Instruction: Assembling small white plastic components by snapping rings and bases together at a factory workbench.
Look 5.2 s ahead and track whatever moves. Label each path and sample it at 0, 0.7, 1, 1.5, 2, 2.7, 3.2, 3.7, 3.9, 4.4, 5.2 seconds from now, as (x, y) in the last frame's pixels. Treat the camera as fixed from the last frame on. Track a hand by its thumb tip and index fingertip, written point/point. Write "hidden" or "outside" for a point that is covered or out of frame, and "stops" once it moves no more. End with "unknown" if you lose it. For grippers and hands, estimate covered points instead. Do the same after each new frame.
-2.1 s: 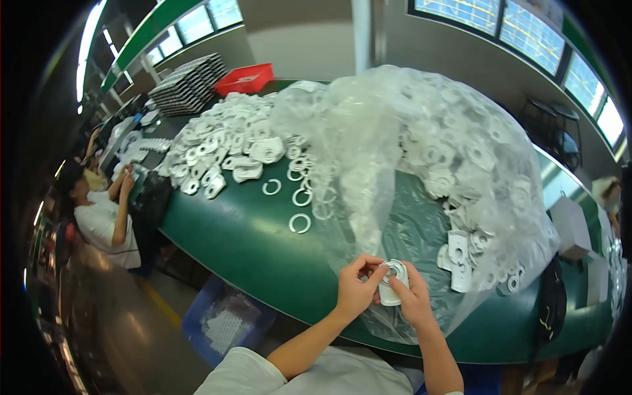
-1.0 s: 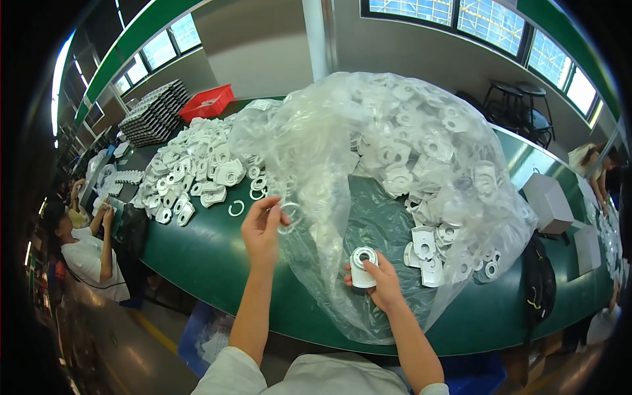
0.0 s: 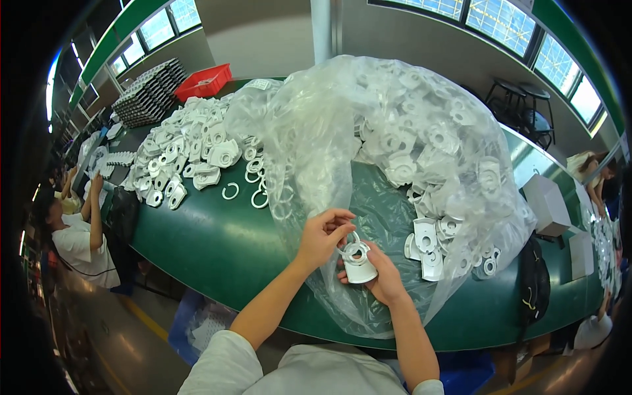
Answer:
white plastic base plate: (358, 265) (355, 269) (357, 266) (367, 258) (365, 258) (372, 254) (371, 254) (371, 253) (377, 255) (365, 266) (376, 261)
white plastic snap ring: (350, 242) (353, 258) (353, 254) (366, 246) (364, 247) (374, 243) (374, 244) (372, 243) (379, 244) (367, 254) (379, 255)
left hand: (350, 226)/(353, 218) (364, 246)/(363, 239) (363, 241)/(363, 234) (359, 241)/(360, 234) (358, 241)/(359, 234) (361, 241)/(364, 238) (362, 240)/(365, 239) (361, 239)/(365, 240) (366, 240)/(369, 232) (365, 250)/(366, 244) (367, 254)/(372, 245)
right hand: (368, 252)/(354, 242) (355, 275)/(349, 244) (357, 266)/(354, 241) (368, 259)/(366, 231) (365, 257)/(365, 232) (371, 256)/(384, 223) (367, 255)/(367, 238) (369, 253)/(368, 237) (384, 245)/(374, 238) (372, 252)/(363, 260) (377, 258)/(374, 251)

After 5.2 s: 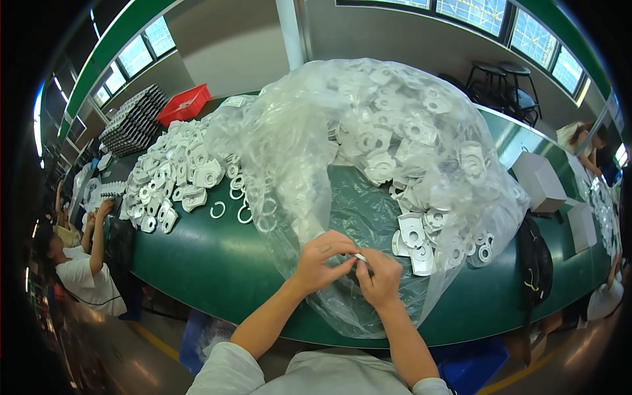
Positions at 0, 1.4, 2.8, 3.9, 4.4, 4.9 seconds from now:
white plastic base plate: (361, 263) (361, 268) (372, 256) (360, 255) stops
white plastic snap ring: (360, 258) (356, 261) (367, 251) (358, 243) stops
left hand: (352, 257)/(355, 248) (348, 253)/(351, 246) (350, 260)/(354, 250) (346, 245)/(348, 233) (354, 249)/(352, 231) (361, 255)/(358, 236)
right hand: (362, 260)/(359, 253) (367, 250)/(359, 258) (364, 266)/(364, 254) (369, 247)/(364, 238) stops

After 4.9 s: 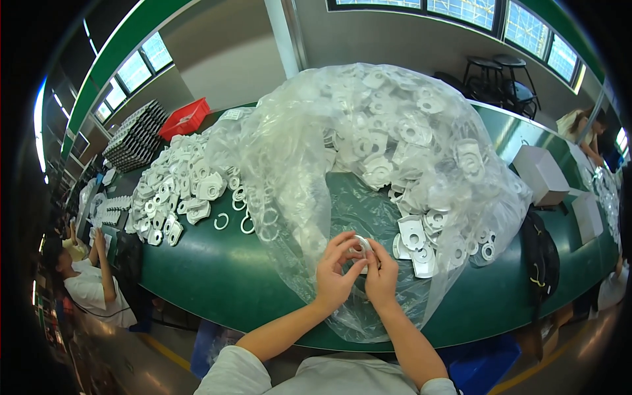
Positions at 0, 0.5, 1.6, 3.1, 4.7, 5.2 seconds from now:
white plastic base plate: (361, 255) (364, 255) (355, 253) (359, 275) (370, 254) (370, 259)
white plastic snap ring: (360, 245) (361, 244) (353, 248) (358, 267) (371, 243) (370, 250)
left hand: (363, 260)/(360, 241) (359, 257)/(355, 234) (344, 244)/(346, 244) (348, 264)/(353, 255) (360, 243)/(365, 236) (365, 260)/(369, 250)
right hand: (369, 252)/(365, 241) (371, 252)/(368, 241) (361, 258)/(358, 244) (363, 260)/(357, 260) (379, 252)/(370, 244) (372, 264)/(370, 250)

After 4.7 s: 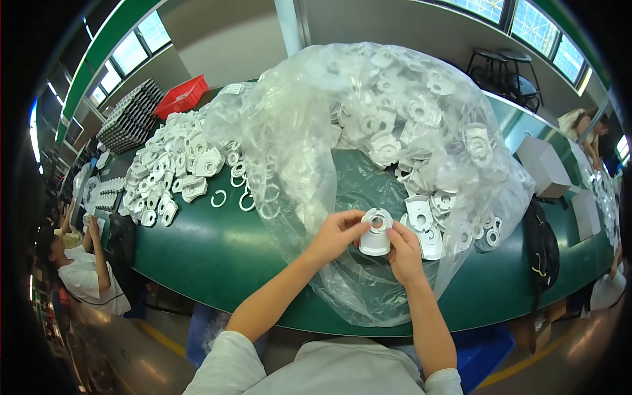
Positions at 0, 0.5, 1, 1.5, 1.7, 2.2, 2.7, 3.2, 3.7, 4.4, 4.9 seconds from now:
white plastic base plate: (375, 233) (374, 238) (377, 243) (383, 244) (378, 249) (188, 199) hidden hidden hidden hidden hidden
white plastic snap ring: (377, 221) (376, 229) (378, 233) (383, 233) (376, 239) hidden hidden hidden hidden hidden hidden
white plastic base plate: (420, 213) (420, 213) (420, 213) (420, 213) (420, 213) (420, 213) (420, 213) (410, 211) (402, 214) (399, 213) (399, 222)
left hand: (366, 221)/(371, 214) (371, 239)/(375, 229) (367, 232)/(373, 232) (377, 246)/(379, 228) (369, 245)/(371, 239) (177, 191)/(175, 192) (244, 182)/(240, 175) (230, 181)/(229, 170) (411, 205)/(428, 197) (469, 224)/(469, 224) (417, 212)/(413, 211)
right hand: (386, 230)/(376, 222) (378, 243)/(376, 229) (382, 241)/(379, 240) (395, 230)/(387, 240) (388, 236)/(379, 242) (368, 246)/(358, 255) (388, 236)/(386, 236) (394, 231)/(403, 222) (398, 223)/(409, 212) (402, 218)/(406, 210) (405, 219)/(398, 209)

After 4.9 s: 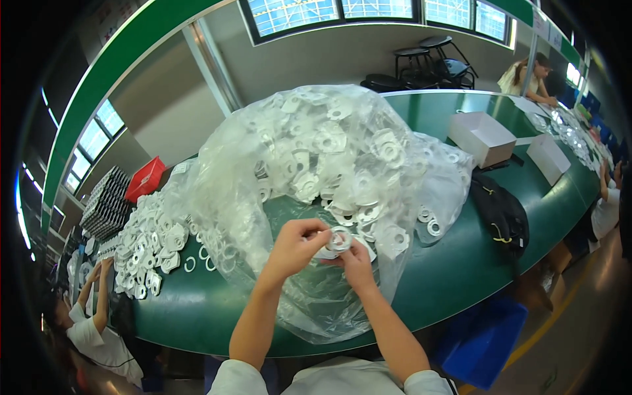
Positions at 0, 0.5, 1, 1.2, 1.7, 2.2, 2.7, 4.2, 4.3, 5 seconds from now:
white plastic base plate: (331, 247) (318, 252) (328, 252) (332, 249) (326, 256) (320, 263) stops
white plastic snap ring: hidden hidden (310, 278) (305, 265) (292, 264) (310, 253) (314, 254) stops
small round white insert: (340, 240) (327, 249) (329, 243) (336, 239) (328, 247) (322, 254) stops
left hand: (331, 235)/(330, 235) (313, 245)/(307, 238) (322, 253)/(319, 264) (305, 247)/(310, 249) (291, 258)/(293, 249) (299, 247)/(300, 247) (304, 251)/(304, 249) (305, 252)/(308, 244) stops
right hand: (336, 243)/(328, 236) (326, 251)/(324, 240) (333, 247)/(333, 234) (335, 250)/(340, 233) (331, 258)/(333, 240) (326, 269)/(326, 246) (322, 272)/(322, 247) (323, 265)/(323, 245) stops

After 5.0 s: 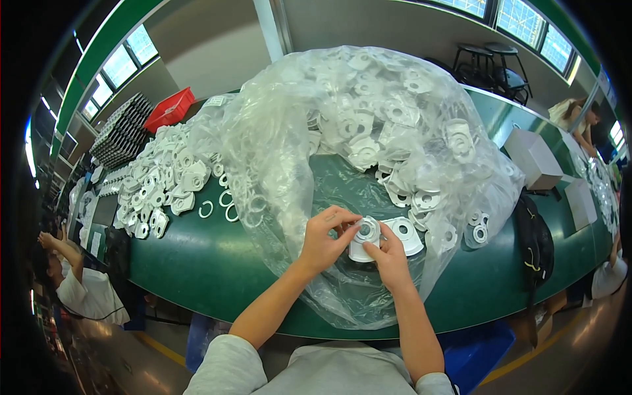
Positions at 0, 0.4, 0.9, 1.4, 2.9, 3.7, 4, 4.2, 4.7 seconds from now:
small round white insert: (365, 230) (361, 231) (367, 230) (371, 229) (368, 231) (363, 241) (361, 244) (364, 243) (365, 236)
left hand: (355, 227)/(358, 217) (351, 222)/(351, 216) (355, 227)/(359, 218) (359, 228)/(362, 215) (355, 227)/(359, 224) (358, 231)/(363, 222) (358, 235)/(361, 230) (359, 234)/(362, 229) (363, 241)/(366, 233)
right hand: (366, 243)/(367, 221) (368, 249)/(364, 223) (363, 245)/(367, 216) (365, 243)/(366, 224) (365, 243)/(364, 228) (371, 234)/(363, 234) (369, 237)/(365, 246) (373, 236)/(369, 244) (370, 241)/(368, 241)

